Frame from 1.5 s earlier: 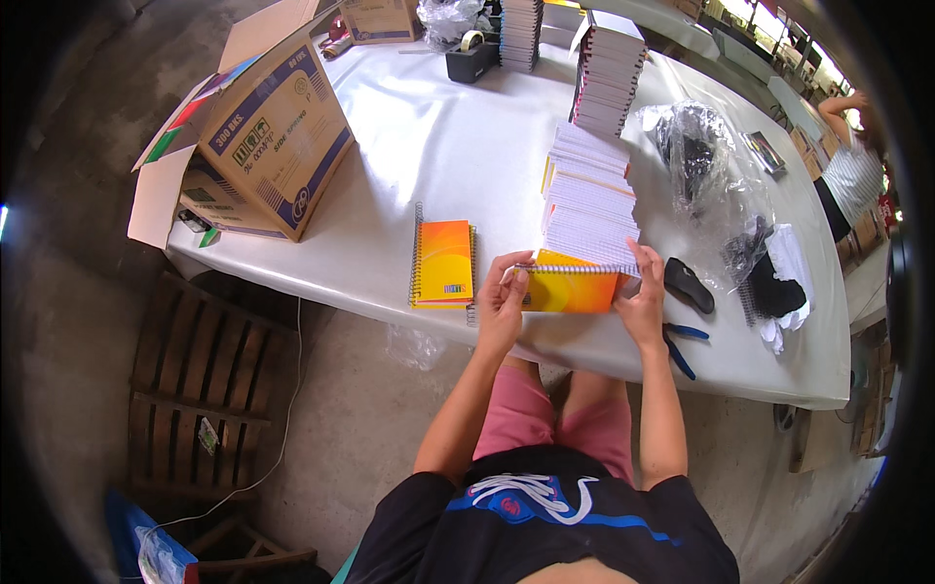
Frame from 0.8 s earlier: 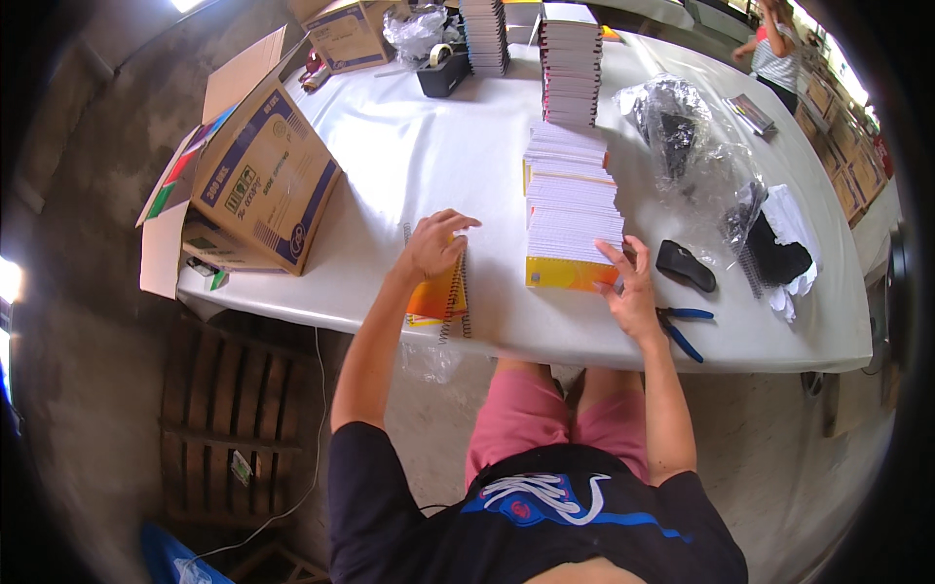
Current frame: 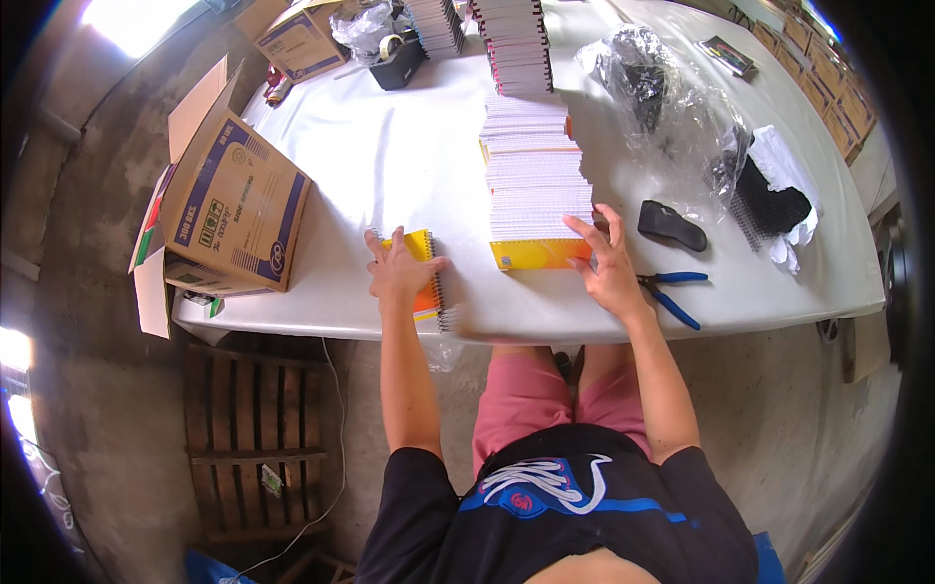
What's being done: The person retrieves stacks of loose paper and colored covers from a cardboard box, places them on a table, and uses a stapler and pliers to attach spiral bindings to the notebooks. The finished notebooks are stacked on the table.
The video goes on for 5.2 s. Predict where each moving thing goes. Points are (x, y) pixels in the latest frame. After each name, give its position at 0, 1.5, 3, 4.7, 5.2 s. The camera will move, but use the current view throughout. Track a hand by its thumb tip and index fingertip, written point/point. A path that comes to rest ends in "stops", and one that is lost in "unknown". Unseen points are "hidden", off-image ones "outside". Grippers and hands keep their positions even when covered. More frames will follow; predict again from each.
yellow-orange notebook: (415, 274) (387, 271) stops
yellow-orange notebook: (541, 254) (546, 259) (543, 256) (554, 274) (555, 272)
left hand: (442, 260)/(400, 234) (533, 266)/(548, 235) (599, 259)/(552, 245) (597, 282)/(564, 261) (605, 290)/(566, 256)
right hand: (579, 258)/(567, 217) (575, 273)/(569, 255) (763, 207)/(757, 181) (627, 270)/(621, 256) (629, 289)/(623, 276)

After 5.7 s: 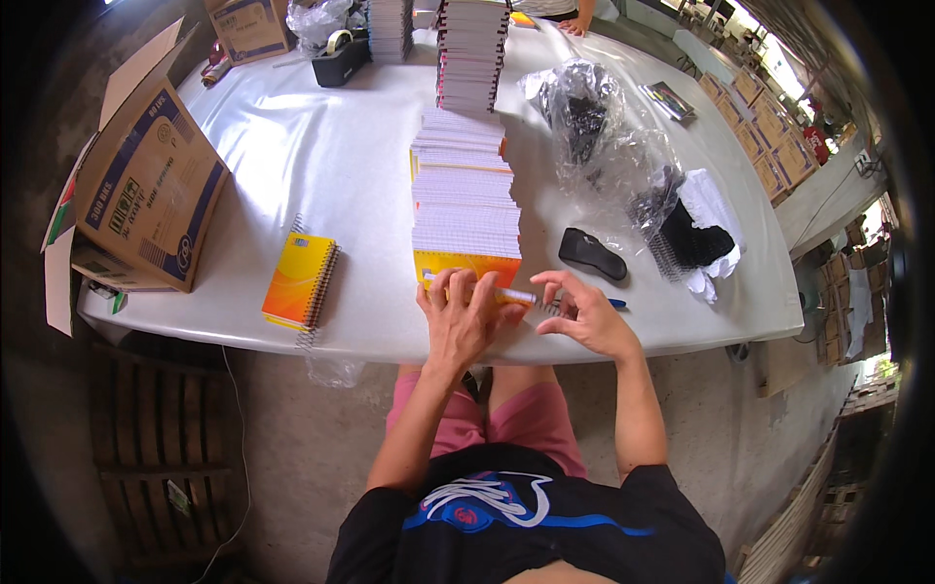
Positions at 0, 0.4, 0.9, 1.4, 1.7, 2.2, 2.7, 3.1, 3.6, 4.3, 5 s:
yellow-orange notebook: (479, 293) (477, 297) (479, 313) (490, 315) (496, 322) (500, 319) (499, 315) (490, 309) (498, 317) (500, 320) (496, 301)
black sock-covered paddle: (592, 254) (597, 245) (599, 247) (560, 334) (537, 309) (565, 307) (589, 268) (528, 336) (598, 306) (559, 318) (577, 270)
metal spiral coil: (555, 307) (557, 308) (556, 348) (567, 349) (551, 346) (566, 351) (567, 337) (551, 324) (562, 336) (546, 345) (551, 301)
left hand: (520, 312)/(492, 274) (518, 313)/(484, 289) (515, 335)/(479, 303) (519, 336)/(486, 300) (518, 338)/(491, 300) (522, 346)/(494, 302) (522, 330)/(491, 291) (513, 319)/(482, 289) (514, 331)/(491, 295) (512, 333)/(482, 295) (507, 309)/(486, 288)
right hand: (544, 304)/(535, 294) (587, 276)/(573, 251) (601, 279)/(598, 261) (559, 328)/(547, 313) (554, 315)/(545, 304) (548, 320)/(542, 308) (589, 299)/(589, 272) (535, 350)/(537, 326) (588, 325)/(591, 302) (550, 325)/(542, 307) (591, 271)/(586, 255)

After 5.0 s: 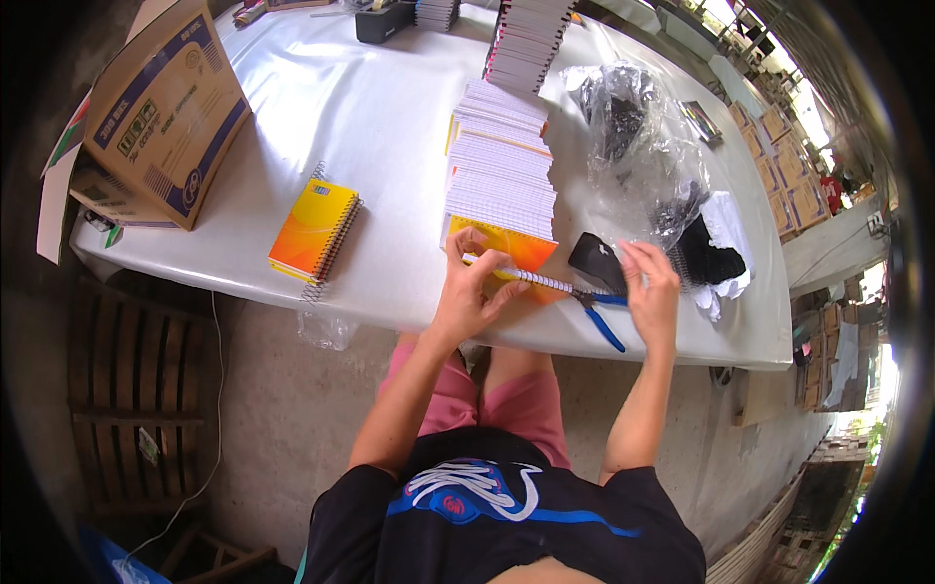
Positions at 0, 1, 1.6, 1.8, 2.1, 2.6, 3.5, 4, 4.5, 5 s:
yellow-orange notebook: (514, 280) (512, 277) (512, 278) (511, 278) (509, 281) (514, 293) (513, 305) (514, 307) (511, 300) (524, 264)
black sock-covered paddle: (600, 263) (602, 261) (602, 261) (602, 261) (602, 261) (634, 257) (525, 277) (506, 290) (608, 255) (608, 255)
blue-handled pliers: (599, 310) (599, 310) (599, 310) (599, 310) (599, 310) (599, 310) (599, 310) (599, 310) (599, 310) (584, 325)
metal spiral coil: (570, 289) (566, 286) (560, 284) (560, 285) (553, 289) (563, 317) (552, 323) (538, 320) (532, 290) (531, 256)
left hand: (524, 291)/(507, 266) (515, 287)/(511, 266) (518, 287)/(507, 258) (510, 286)/(506, 257) (509, 291)/(503, 262) (519, 304)/(487, 265) (516, 318)/(475, 256) (517, 320)/(477, 245) (497, 279)/(492, 263) (503, 269)/(500, 246)
right hand: (612, 266)/(609, 249) (528, 287)/(539, 268) (523, 283)/(532, 268) (521, 286)/(527, 273) (530, 277)/(531, 270) (618, 282)/(612, 249) (536, 293)/(524, 275) (516, 285)/(504, 268) (607, 294)/(617, 265) (567, 327)/(577, 292)

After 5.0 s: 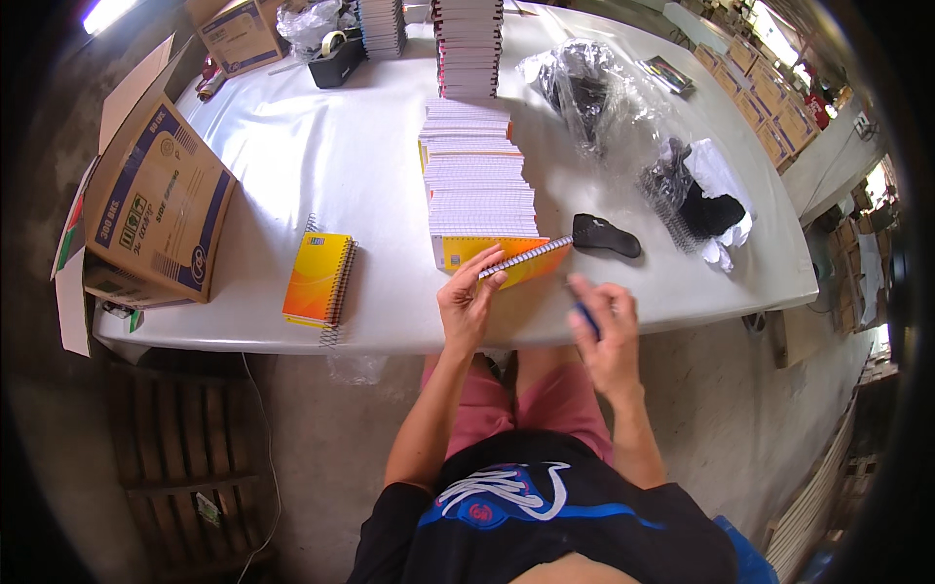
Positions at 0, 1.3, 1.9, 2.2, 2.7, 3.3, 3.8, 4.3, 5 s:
yellow-orange notebook: (523, 264) (517, 272) (312, 276) (316, 273) (321, 286) stops
blue-handled pliers: (584, 312) (588, 282) (601, 287) stops
metal spiral coil: (526, 255) (514, 252) (291, 261) (296, 256) (298, 274) stops
left hand: (503, 274)/(496, 253) (463, 261)/(477, 252) (280, 300)/(269, 286) (301, 292)/(282, 279) (305, 301)/(292, 290) (500, 265)/(502, 222) (482, 256)/(498, 231) (485, 271)/(502, 250) (521, 286)/(493, 241)
right hand: (576, 316)/(578, 280) (567, 285)/(587, 239) (430, 271)/(412, 217) (339, 265)/(338, 216) (330, 247)/(331, 233) (518, 272)/(545, 238) (507, 306)/(528, 268) (560, 296)/(581, 244) (687, 211)/(687, 198)

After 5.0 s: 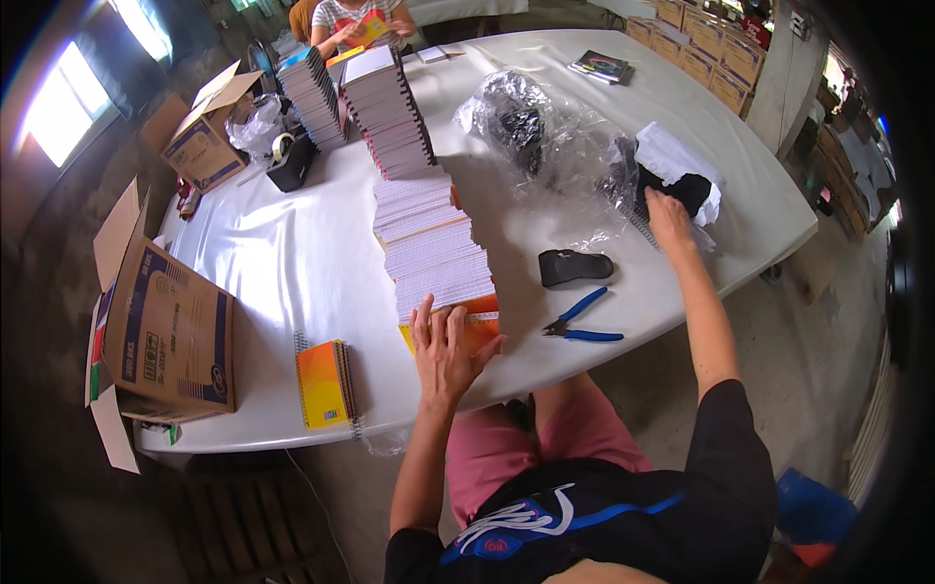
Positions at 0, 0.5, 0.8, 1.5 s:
yellow-orange notebook: (453, 330) (448, 329) (456, 338) (465, 361)
metal spiral coil: hidden (558, 292) (525, 289) (530, 323)
left hand: (502, 340)/(463, 307) (500, 329)/(464, 315) (502, 339)/(455, 328) (510, 347)/(469, 341)
right hand: (653, 204)/(649, 190) (572, 296)/(554, 262) (526, 312)/(514, 271) (537, 335)/(521, 313)

